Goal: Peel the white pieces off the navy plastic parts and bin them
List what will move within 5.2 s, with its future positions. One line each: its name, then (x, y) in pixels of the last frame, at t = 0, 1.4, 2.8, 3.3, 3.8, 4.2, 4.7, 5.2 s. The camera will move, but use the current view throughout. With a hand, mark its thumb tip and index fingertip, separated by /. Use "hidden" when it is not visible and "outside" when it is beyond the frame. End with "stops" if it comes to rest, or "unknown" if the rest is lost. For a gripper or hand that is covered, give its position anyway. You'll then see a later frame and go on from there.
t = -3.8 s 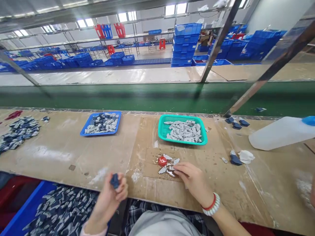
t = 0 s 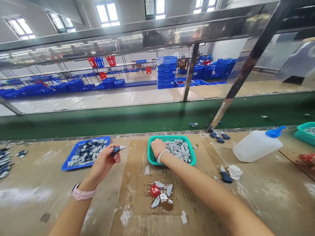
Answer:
navy plastic part: (117, 149) (149, 206) hidden hidden hidden hidden hidden hidden
navy plastic part: (193, 125) (193, 125) (193, 125) (193, 125) (158, 126) (133, 127) (97, 233) (134, 220)
small white plastic piece: hidden hidden hidden hidden hidden (155, 147) (168, 205) (169, 208)
left hand: (115, 148)/(120, 147) (154, 205)/(158, 206) unknown

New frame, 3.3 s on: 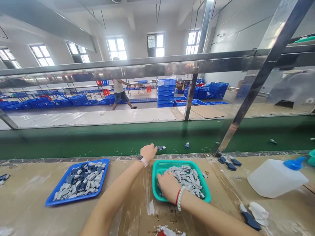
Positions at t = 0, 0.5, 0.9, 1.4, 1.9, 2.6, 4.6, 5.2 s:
navy plastic part: (161, 148) (150, 150) (141, 152) outside outside outside hidden hidden
navy plastic part: (187, 146) (187, 146) (187, 146) (187, 146) (187, 146) (187, 146) (187, 146) (129, 148)
small white plastic piece: hidden hidden (164, 176) outside outside outside hidden hidden
right hand: (155, 182)/(157, 185) (156, 185)/(160, 188) (165, 182)/(164, 177) outside outside outside (165, 175)/(166, 175) (164, 173)/(162, 173)

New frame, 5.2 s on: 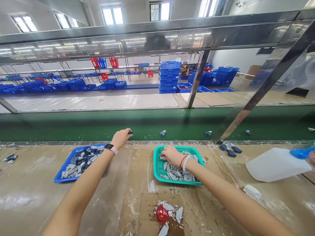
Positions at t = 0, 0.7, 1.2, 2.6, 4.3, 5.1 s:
navy plastic part: (130, 132) outside outside hidden hidden hidden
navy plastic part: (163, 133) (163, 133) (163, 133) (163, 133) outside outside
small white plastic piece: hidden (180, 235) (189, 234) hidden hidden hidden
left hand: (136, 132)/(134, 131) outside outside/(168, 234) (70, 198)/(76, 196) outside outside
right hand: (164, 157)/(162, 157) outside outside/(187, 232) (165, 169)/(163, 169) outside outside

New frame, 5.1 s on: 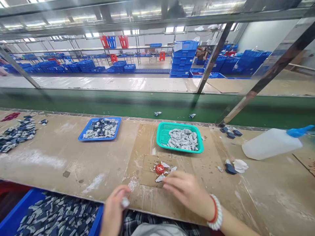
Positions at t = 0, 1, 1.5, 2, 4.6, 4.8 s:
white squeeze bottle with blue nozzle: (271, 144) (271, 144) (271, 144) (271, 144) (271, 144) (268, 136)
navy plastic part: (157, 113) (145, 108) (139, 107) (129, 142) hidden hidden
navy plastic part: (192, 116) (192, 116) (192, 116) (192, 116) (145, 109) hidden
navy plastic part: (207, 111) (207, 111) (207, 111) (207, 111) (207, 111) (178, 104)
small white plastic piece: hidden (168, 127) (178, 153) (172, 182) hidden hidden
left hand: (121, 191)/(126, 195) (144, 115)/(148, 113) (140, 110)/(138, 109) (115, 142)/(123, 145) (149, 108)/(147, 107) (171, 110)/(169, 108)
right hand: (168, 181)/(164, 180) (171, 124)/(173, 126) (181, 156)/(179, 154) (177, 185)/(172, 185) unknown

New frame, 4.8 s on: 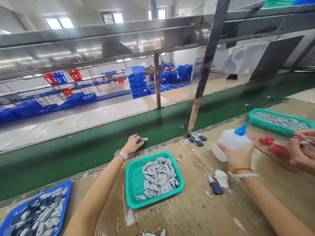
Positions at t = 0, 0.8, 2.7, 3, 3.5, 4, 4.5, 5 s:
white squeeze bottle with blue nozzle: (231, 144) hidden outside outside outside outside outside outside
navy plastic part: (143, 140) (207, 177) (208, 185) stops
navy plastic part: (182, 127) (182, 127) (153, 134) (96, 232) hidden hidden hidden hidden
left hand: (141, 143)/(139, 141) (205, 181)/(203, 174) (156, 137)/(153, 134) (109, 213)/(106, 196) outside outside outside outside

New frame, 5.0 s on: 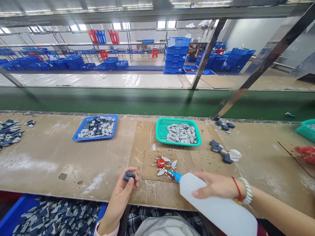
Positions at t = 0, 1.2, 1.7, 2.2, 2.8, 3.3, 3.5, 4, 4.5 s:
white squeeze bottle with blue nozzle: (216, 204) (229, 120) stops
navy plastic part: (129, 176) hidden (131, 166) (140, 166) (143, 167) (152, 171) (153, 172) (174, 164) (172, 169)
small white plastic piece: hidden hidden hidden hidden (196, 163) (175, 173) (177, 171) (183, 162) (177, 171)
right hand: (195, 196)/(188, 187) (230, 125)/(255, 115) (181, 137)/(178, 138) (186, 139)/(186, 138) (201, 166)/(197, 166) (181, 177)/(176, 176) (182, 175)/(179, 173) (187, 166)/(185, 164) (181, 185)/(172, 185)

